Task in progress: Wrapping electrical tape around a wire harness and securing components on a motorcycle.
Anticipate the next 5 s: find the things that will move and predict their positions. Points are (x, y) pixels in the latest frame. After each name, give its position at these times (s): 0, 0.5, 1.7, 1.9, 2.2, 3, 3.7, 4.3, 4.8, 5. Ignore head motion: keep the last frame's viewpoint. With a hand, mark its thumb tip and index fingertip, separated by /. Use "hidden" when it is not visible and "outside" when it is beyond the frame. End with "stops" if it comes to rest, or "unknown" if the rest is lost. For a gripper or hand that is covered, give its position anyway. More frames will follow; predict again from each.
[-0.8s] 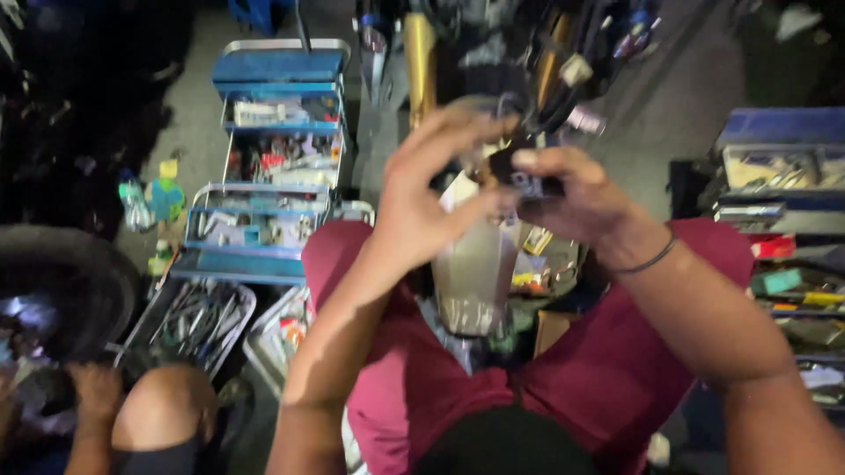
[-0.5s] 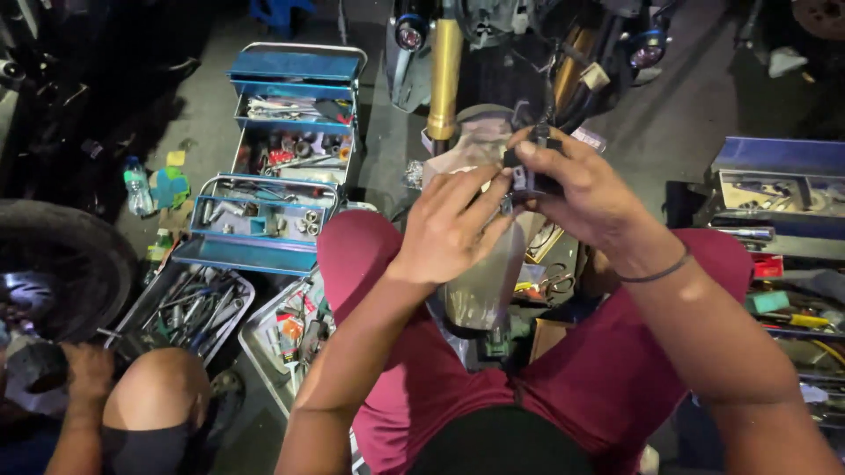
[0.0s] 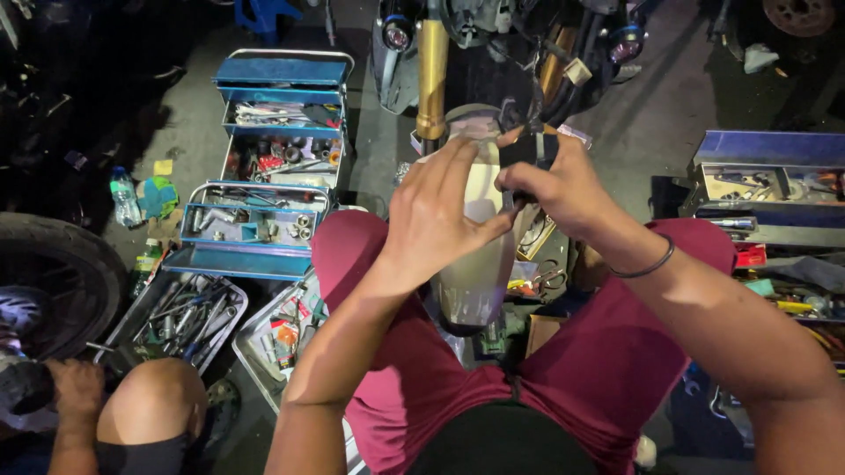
black connector block with wire harness: (527, 156) (538, 146) (568, 131) (566, 131) (579, 115) (578, 91) (536, 141) (496, 193) (480, 191) (478, 182)
roll of black electrical tape: hidden hidden (512, 200) (514, 199) (516, 198) (495, 150) (502, 196) (508, 229) stops
left hand: (511, 209)/(479, 144) (510, 219)/(523, 146) (510, 214)/(518, 152) (512, 211)/(523, 153) (513, 205)/(521, 161) (530, 166)/(508, 158) (502, 182)/(506, 177) (520, 182)/(527, 183) (523, 182)/(524, 178) (522, 179)/(523, 173)
right hand: (492, 178)/(495, 147) (514, 189)/(513, 167) (490, 158)/(496, 162) (502, 162)/(503, 166) (493, 158)/(500, 158) (497, 177)/(503, 173) (511, 170)/(512, 150) (525, 182)/(543, 152) (517, 192)/(529, 163) (521, 186)/(530, 158)

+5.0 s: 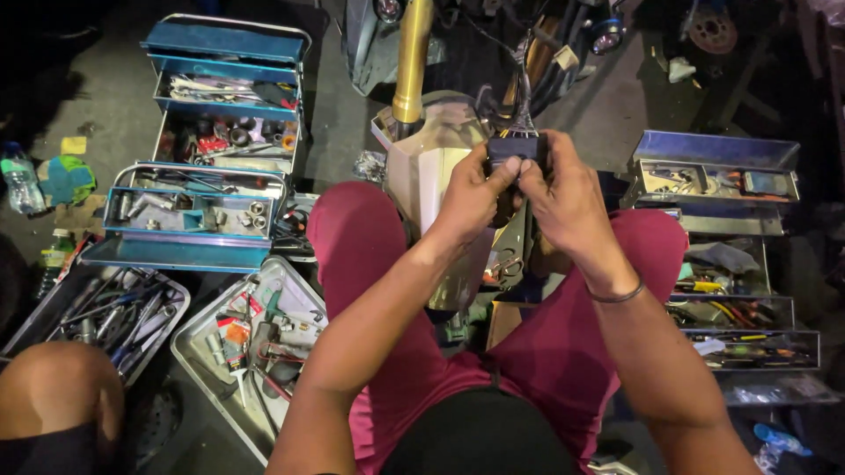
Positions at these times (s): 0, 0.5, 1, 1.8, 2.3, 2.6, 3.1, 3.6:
black connector block with wire harness: (516, 150) (519, 149) (517, 152) (483, 142) (509, 127) stops
roll of black electrical tape: (500, 210) (480, 210) (482, 207) (445, 204) (438, 238) (467, 248) (486, 240) (473, 233)
left hand: (518, 162)/(517, 156) (493, 160)/(506, 160) (500, 167)/(506, 153) (444, 144)/(460, 139) (390, 228)/(410, 180) (447, 252)/(440, 200) (478, 247)/(485, 243) (470, 240)/(474, 231)
right hand: (522, 167)/(528, 140) (525, 162)/(528, 143) (505, 171)/(531, 146) (466, 178)/(495, 97) (474, 188)/(507, 125) (468, 244)/(474, 221) (490, 223)/(489, 217) (473, 224)/(475, 209)

